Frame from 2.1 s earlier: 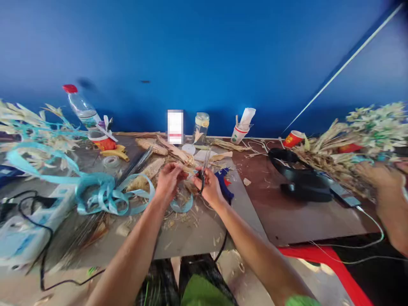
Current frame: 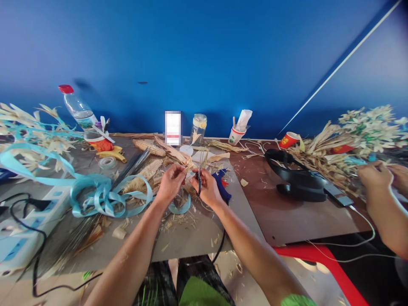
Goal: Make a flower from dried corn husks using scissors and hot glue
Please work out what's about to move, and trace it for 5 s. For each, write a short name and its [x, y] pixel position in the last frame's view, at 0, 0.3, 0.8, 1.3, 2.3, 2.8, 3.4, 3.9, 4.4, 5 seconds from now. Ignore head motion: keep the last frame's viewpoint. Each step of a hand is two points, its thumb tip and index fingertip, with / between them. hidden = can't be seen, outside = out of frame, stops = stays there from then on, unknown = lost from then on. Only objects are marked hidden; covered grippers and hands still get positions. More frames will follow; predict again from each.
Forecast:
black-handled scissors: [200, 173] [196, 176] [194, 178] [195, 178] [197, 177] [210, 168] [203, 171] [201, 174] [188, 183] [188, 183]
thin corn husk strip: [188, 170] [187, 170] [188, 172] [188, 171] [188, 169] [190, 171] [191, 172] [179, 168] [173, 167] [174, 167]
left hand: [187, 171]/[185, 173] [184, 171]/[182, 172] [184, 172]/[183, 172] [185, 172]/[183, 173] [183, 170]/[181, 171] [185, 172]/[182, 172] [189, 173]/[187, 171] [184, 168]/[179, 163] [174, 165]/[170, 159] [173, 165]/[172, 160]
right hand: [190, 180]/[192, 173] [190, 183]/[190, 176] [189, 186]/[188, 178] [189, 183]/[188, 179] [189, 182]/[191, 178] [198, 173]/[203, 163] [194, 178]/[196, 172] [192, 180]/[194, 175] [186, 192]/[189, 192] [186, 192]/[188, 192]

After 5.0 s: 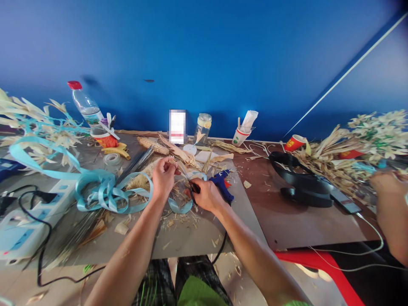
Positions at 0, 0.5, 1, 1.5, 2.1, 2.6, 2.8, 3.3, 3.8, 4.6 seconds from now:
black-handled scissors: [190, 182] [189, 182] [189, 182] [195, 178] [191, 175] [184, 190] [180, 194] [179, 191] [190, 178] [190, 178]
thin corn husk strip: [177, 166] [175, 167] [175, 166] [172, 163] [167, 159] [164, 156] [165, 155] [172, 157] [189, 163] [223, 154]
left hand: [176, 164]/[175, 159] [174, 161]/[174, 157] [173, 160]/[173, 158] [169, 160]/[166, 163] [170, 161]/[165, 162] [165, 159]/[163, 162] [166, 159]/[165, 162] [173, 162]/[172, 162] [189, 166]/[186, 166] [195, 190]/[198, 189]
right hand: [188, 191]/[190, 191] [188, 190]/[189, 190] [189, 190]/[190, 192] [189, 184]/[191, 181] [190, 186]/[194, 179] [188, 186]/[191, 173] [185, 193]/[187, 183] [181, 190]/[176, 185] [188, 167]/[186, 166] [218, 155]/[216, 162]

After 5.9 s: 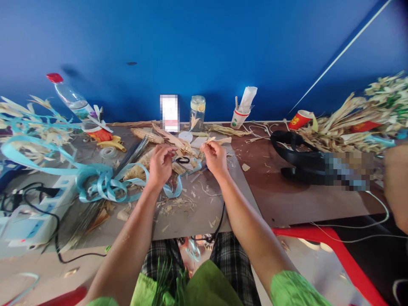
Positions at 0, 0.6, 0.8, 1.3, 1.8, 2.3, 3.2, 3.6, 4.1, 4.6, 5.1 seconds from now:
thin corn husk strip: [209, 140] [206, 143] [204, 144] [208, 142] [207, 142] [208, 140] [197, 156] [192, 156] [191, 156] stops
left hand: [170, 154]/[177, 151] [168, 193]/[166, 194] [166, 200]/[165, 203] [169, 190]/[168, 193] [175, 178]/[181, 178] [185, 162]/[181, 162] [196, 165]/[195, 158] [194, 165]/[193, 159] [192, 165]/[190, 160] [192, 165]/[191, 165] [192, 165]/[190, 160]
right hand: [203, 145]/[203, 153] [200, 147]/[202, 155] [199, 149]/[200, 156] [203, 146]/[203, 154] [202, 146]/[202, 153] [204, 144]/[203, 151] [201, 145]/[200, 152] [195, 150]/[195, 157] [192, 153]/[192, 159] [191, 156]/[194, 163] [192, 154]/[194, 163]

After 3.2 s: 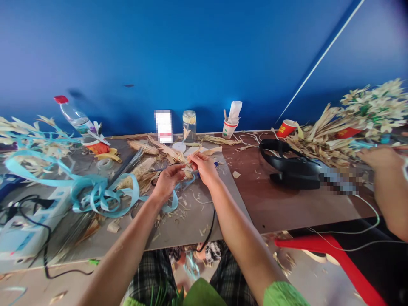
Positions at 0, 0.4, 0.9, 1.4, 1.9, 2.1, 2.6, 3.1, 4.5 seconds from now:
thin corn husk strip: [188, 164] [183, 165] [182, 165] [180, 165] [181, 166] [180, 166] [173, 157] [171, 157] [165, 162]
left hand: [186, 173]/[186, 167] [184, 173]/[184, 167] [182, 173]/[182, 168] [183, 173]/[183, 173] [183, 173]/[182, 168] [183, 173]/[182, 171] [173, 168]/[172, 166] [169, 168]/[168, 165] [167, 168]/[168, 167]
right hand: [191, 154]/[191, 161] [185, 159]/[186, 166] [183, 162]/[183, 167] [182, 164]/[185, 171] [183, 163]/[186, 171] [182, 164]/[185, 171] [186, 165]/[180, 163] [180, 164]/[181, 170] [195, 158]/[193, 159]

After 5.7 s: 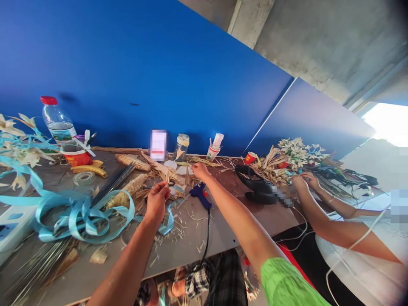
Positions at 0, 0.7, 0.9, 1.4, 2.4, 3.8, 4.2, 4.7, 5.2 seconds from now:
thin corn husk strip: [167, 178] [170, 179] [171, 179] [173, 181] [178, 184] [174, 186] [173, 186] [170, 187] [167, 188]
tapered corn husk piece: hidden [190, 170] [190, 174] [182, 180] [183, 182] [182, 177] [180, 176] [184, 174] [178, 177]
left hand: [170, 186]/[168, 184] [174, 186]/[170, 185] [175, 187]/[170, 186] [177, 189]/[173, 189] [181, 192]/[178, 189] [186, 193]/[179, 195] [184, 192]/[179, 193] stops
right hand: [190, 166]/[191, 170] [191, 169]/[189, 174] [189, 175]/[189, 179] [184, 182]/[183, 184] [184, 183]/[185, 186] [184, 184]/[184, 187] [180, 188]/[179, 192] [184, 184]/[183, 188] [181, 187]/[179, 191]

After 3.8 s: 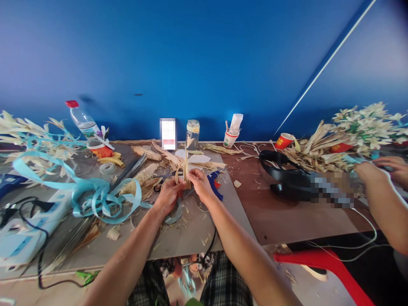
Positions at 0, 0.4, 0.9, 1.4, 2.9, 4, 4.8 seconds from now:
thin corn husk strip: [177, 176] [176, 175] [172, 177] [170, 178] [169, 182] [157, 180] [170, 182]
tapered corn husk piece: [186, 167] [184, 166] [188, 163] [182, 166] [183, 171] [211, 153] [193, 169]
left hand: [188, 183]/[183, 185] [187, 183]/[183, 183] [185, 182]/[181, 181] [186, 181]/[184, 182] [188, 186]/[183, 185] [170, 179]/[168, 178] [186, 182]/[186, 182]
right hand: [187, 174]/[189, 177] [184, 178]/[183, 181] [189, 174]/[189, 178] [185, 177]/[184, 180] [183, 181]/[184, 181] [208, 162]/[213, 169] [191, 171]/[188, 167]

